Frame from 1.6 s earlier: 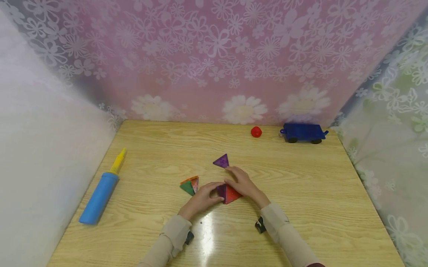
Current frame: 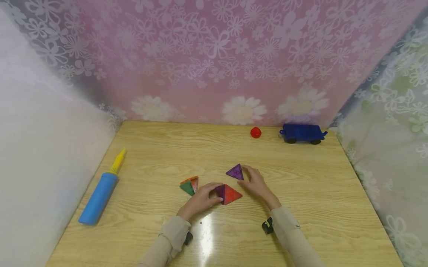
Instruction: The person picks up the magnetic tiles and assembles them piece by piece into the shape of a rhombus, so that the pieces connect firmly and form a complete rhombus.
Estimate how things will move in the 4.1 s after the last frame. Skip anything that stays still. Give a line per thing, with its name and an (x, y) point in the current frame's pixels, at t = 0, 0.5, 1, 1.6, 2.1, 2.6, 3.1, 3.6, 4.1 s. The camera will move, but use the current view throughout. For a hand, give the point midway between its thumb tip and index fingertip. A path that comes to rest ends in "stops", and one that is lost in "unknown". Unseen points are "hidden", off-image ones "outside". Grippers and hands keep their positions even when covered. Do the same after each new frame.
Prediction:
purple triangular magnetic tile: (236, 172) (235, 172) (237, 176) (236, 180) (237, 180) (237, 184) (235, 184) (234, 186) (232, 186)
right hand: (244, 173) (241, 169) (241, 173) (242, 179) (244, 177) (245, 176) (241, 179) (237, 181) (235, 184)

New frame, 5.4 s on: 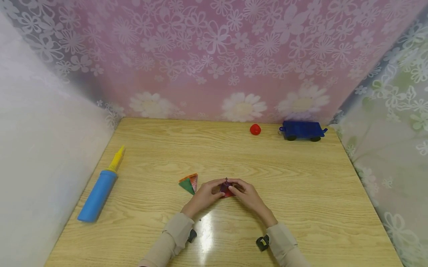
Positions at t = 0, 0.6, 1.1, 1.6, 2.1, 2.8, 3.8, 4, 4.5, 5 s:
green and orange magnetic tile pyramid: (190, 183) (190, 183) (190, 183) (190, 183) (191, 183) (191, 184) (215, 185) stops
left hand: (231, 185) (230, 185) (226, 182) (210, 173) (200, 176) (197, 182) (223, 183) (226, 183) unknown

